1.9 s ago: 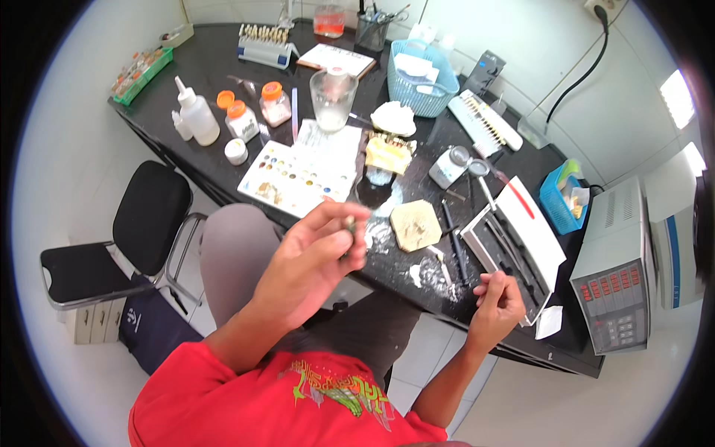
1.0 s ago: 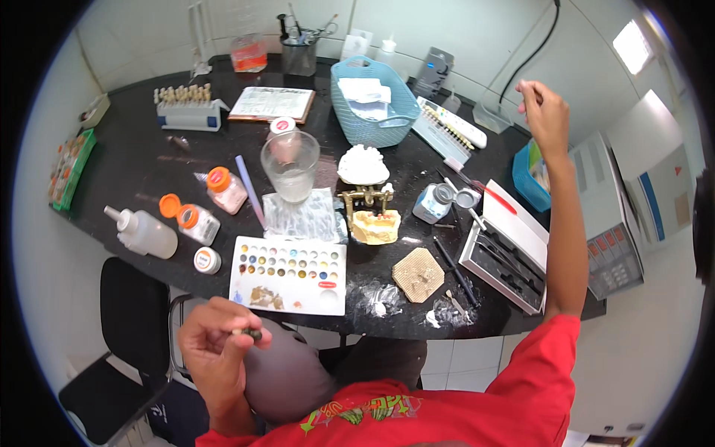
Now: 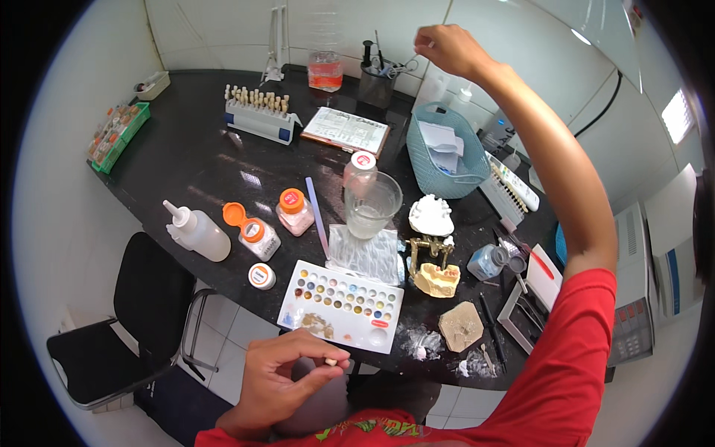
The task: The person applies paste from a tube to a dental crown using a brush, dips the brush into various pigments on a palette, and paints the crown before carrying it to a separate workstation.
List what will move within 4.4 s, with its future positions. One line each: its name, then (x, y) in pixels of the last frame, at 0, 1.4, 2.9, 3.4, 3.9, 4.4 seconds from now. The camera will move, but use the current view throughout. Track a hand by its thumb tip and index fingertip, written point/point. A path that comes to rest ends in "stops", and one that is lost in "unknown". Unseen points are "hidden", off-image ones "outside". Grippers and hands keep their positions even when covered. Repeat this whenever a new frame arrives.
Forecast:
small ivory dental crown on a dark holder: (332, 362) (269, 314) (453, 413) (446, 388) (423, 379) (437, 378)
green and white firing paste syringe: (366, 55) (375, 40) (440, 387) (431, 368) (466, 388) (464, 365)
left hand: (338, 369)/(343, 354) (270, 328)/(295, 333) (456, 419)/(450, 424) (440, 393)/(447, 401) (422, 384)/(435, 383) (442, 382)/(443, 377)
right hand: (419, 48)/(420, 44) (376, 49)/(385, 33) (521, 354)/(524, 347) (404, 434)/(432, 398) (462, 442)/(457, 401) (438, 412)/(463, 377)

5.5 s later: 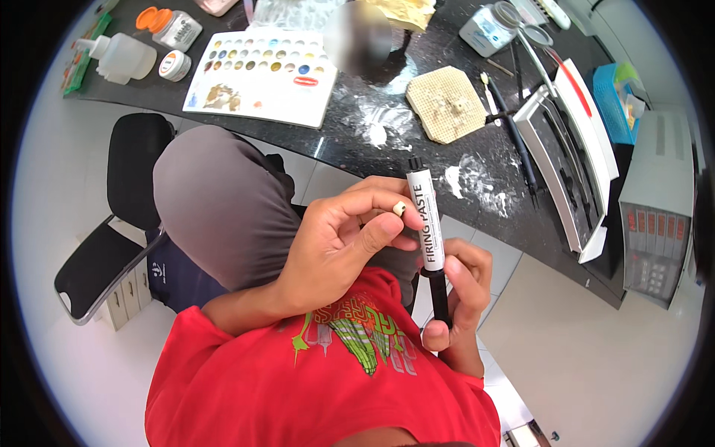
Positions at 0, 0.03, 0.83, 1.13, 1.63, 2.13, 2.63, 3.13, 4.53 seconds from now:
small ivory dental crown on a dark holder: (399, 208) (400, 208) (345, 159) (352, 163) (358, 165) (361, 167) (360, 167) hidden (350, 161)
green and white firing paste syringe: (430, 237) (431, 236) (416, 218) (419, 222) (422, 227) (423, 228) (424, 229) (424, 230) (457, 218)
left hand: (397, 218)/(414, 224) (396, 216)/(412, 222) (336, 162)/(358, 152) (340, 166)/(360, 152) (347, 170)/(367, 155) (350, 173)/(368, 156) (350, 175)/(368, 158) unknown
right hand: (420, 325)/(437, 258) (423, 324)/(434, 254) (503, 319)/(418, 261) (505, 306)/(421, 270) (489, 295)/(432, 272) (487, 290)/(432, 272) (492, 282)/(428, 273) (495, 280)/(423, 275) (493, 312)/(442, 274)

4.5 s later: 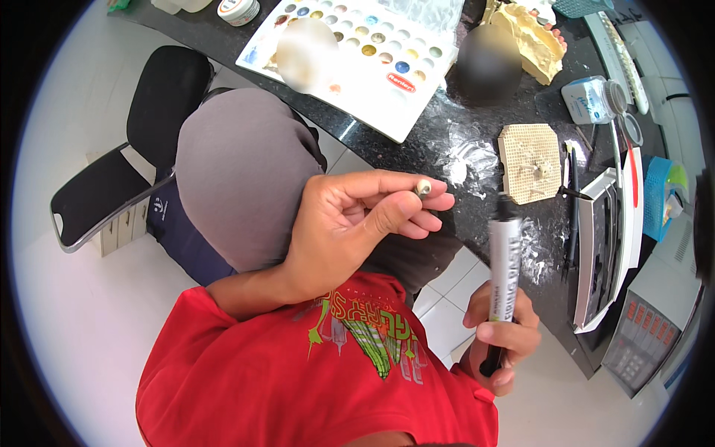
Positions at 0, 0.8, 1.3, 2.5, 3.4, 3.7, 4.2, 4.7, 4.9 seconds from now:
small ivory dental crown on a dark holder: (423, 188) (488, 317) (489, 306) (468, 333) (458, 338) (466, 336) (459, 233) (431, 241) (282, 305)
green and white firing paste syringe: (503, 279) (486, 287) (481, 283) (470, 302) (459, 311) (515, 322) (656, 238) (635, 196) (635, 196)
small black syringe cap: hidden hidden hidden (531, 315) (492, 317) (571, 350) (658, 276) (629, 244) (629, 244)
left hand: (412, 193)/(435, 182) (485, 326)/(495, 317) (480, 312)/(496, 303) (458, 333)/(475, 327) (440, 336)/(466, 332) (461, 338)/(481, 322) (446, 247)/(478, 231) (427, 261)/(449, 237) (291, 313)/(316, 277)
right hand: (504, 376)/(471, 328) (441, 319)/(484, 299) (448, 313)/(474, 292) (527, 321)/(547, 314) (496, 315)/(506, 323) (586, 346)/(566, 348) (662, 280)/(654, 275) (639, 249)/(642, 247) (615, 266)/(621, 260)

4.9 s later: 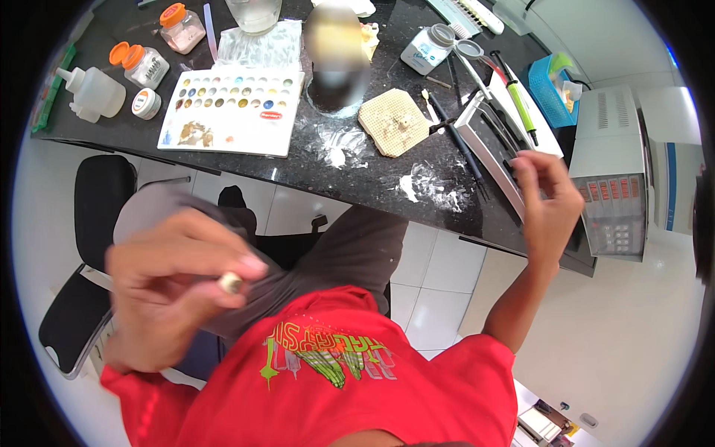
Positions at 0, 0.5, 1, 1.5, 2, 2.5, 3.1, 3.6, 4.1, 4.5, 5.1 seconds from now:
small ivory dental crown on a dark holder: (230, 283) (219, 186) (219, 193) (214, 191) (212, 188) (213, 190) (202, 189) (183, 169) (183, 173) (201, 205) (195, 291)
dark blue fine-tipped brush: (458, 139) (413, 126) (306, 109) (238, 49) (256, 35) (301, 76) (411, 133) (570, 254) (547, 243) (563, 299) (286, 273)
folded white tissue: (550, 219) (550, 219) (550, 219) (550, 219) (550, 219) (550, 219) (550, 219) (550, 219) (554, 214) (571, 242) (224, 231)
left hand: (236, 284)/(247, 256) (202, 197)/(215, 174) (206, 194)/(204, 183) (206, 197)/(201, 183) (202, 196)/(202, 179) (202, 197)/(200, 178) (191, 187)/(195, 173) (174, 171)/(180, 159) (175, 171)/(178, 162) (195, 200)/(194, 191) (185, 270)/(176, 274)
right hand: (524, 159)/(527, 151) (494, 186)/(498, 155) (344, 111)/(367, 93) (242, 57)/(258, 44) (279, 43)/(294, 34) (305, 86)/(314, 79) (401, 141)/(415, 125) (562, 244)/(563, 240) (544, 231)/(551, 228) (577, 273)/(574, 270) (278, 267)/(277, 258)

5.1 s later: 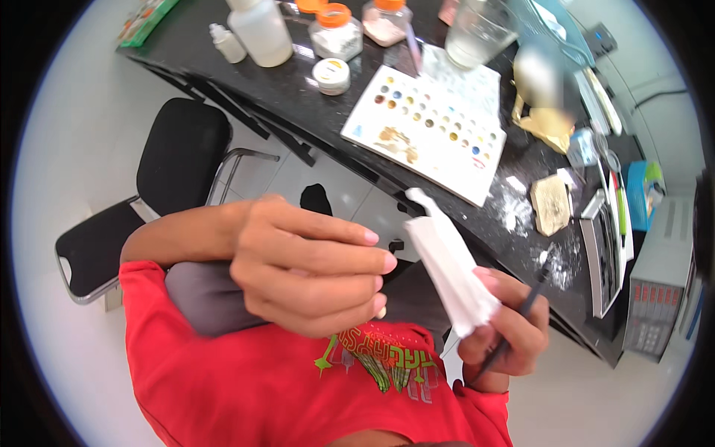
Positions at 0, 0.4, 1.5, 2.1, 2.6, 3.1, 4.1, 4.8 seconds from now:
small ivory dental crown on a dark holder: (381, 312) (170, 156) (311, 147) (204, 146) (293, 134) (293, 134) (289, 147) (297, 148)
dark blue fine-tipped brush: (514, 322) (310, 132) (550, 168) (489, 180) (358, 146) (503, 177) (572, 179) (380, 168)
folded white tissue: (450, 266) (278, 92) (310, 85) stops
left hand: (366, 284)/(365, 288) (187, 156)/(173, 139) (306, 146)/(307, 133) (201, 148)/(201, 136) (282, 140)/(279, 128) (280, 138)/(280, 129) (279, 152)/(280, 139) (287, 153)/(286, 144)
right hand: (469, 307)/(491, 304) (304, 146)/(301, 120) (512, 151)/(516, 146) (468, 162)/(465, 145) (349, 137)/(336, 116) (463, 147)/(472, 136) (540, 161)/(548, 151) (365, 160)/(357, 138)

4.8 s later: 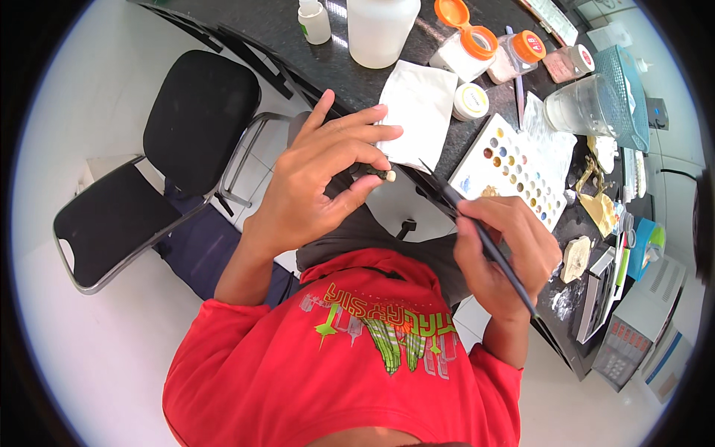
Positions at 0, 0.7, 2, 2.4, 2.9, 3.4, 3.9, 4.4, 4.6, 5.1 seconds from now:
small ivory dental crown on a dark holder: (389, 175) (383, 174) (389, 184) (388, 181) (394, 187) (387, 184) (383, 180) (387, 183) (397, 190) (395, 182)
dark blue fine-tipped brush: (484, 237) (601, 272) (497, 230) (581, 271) (584, 262) (593, 267) (587, 273) (589, 268) (532, 253) (498, 230)
left hand: (375, 177)/(378, 169) (368, 172)/(375, 167) (373, 184)/(378, 176) (372, 180)/(379, 174) (371, 183)/(384, 181) (373, 179)/(379, 175) (368, 177)/(375, 173) (373, 183)/(379, 176) (382, 190)/(386, 182) (378, 184)/(383, 177)
right hand: (465, 217)/(471, 203) (589, 247)/(595, 241) (474, 211)/(483, 191) (568, 252)/(574, 241) (572, 246)/(578, 239) (583, 249)/(588, 245) (575, 252)/(582, 245) (582, 261)/(592, 253) (530, 251)/(536, 236) (476, 207)/(486, 191)

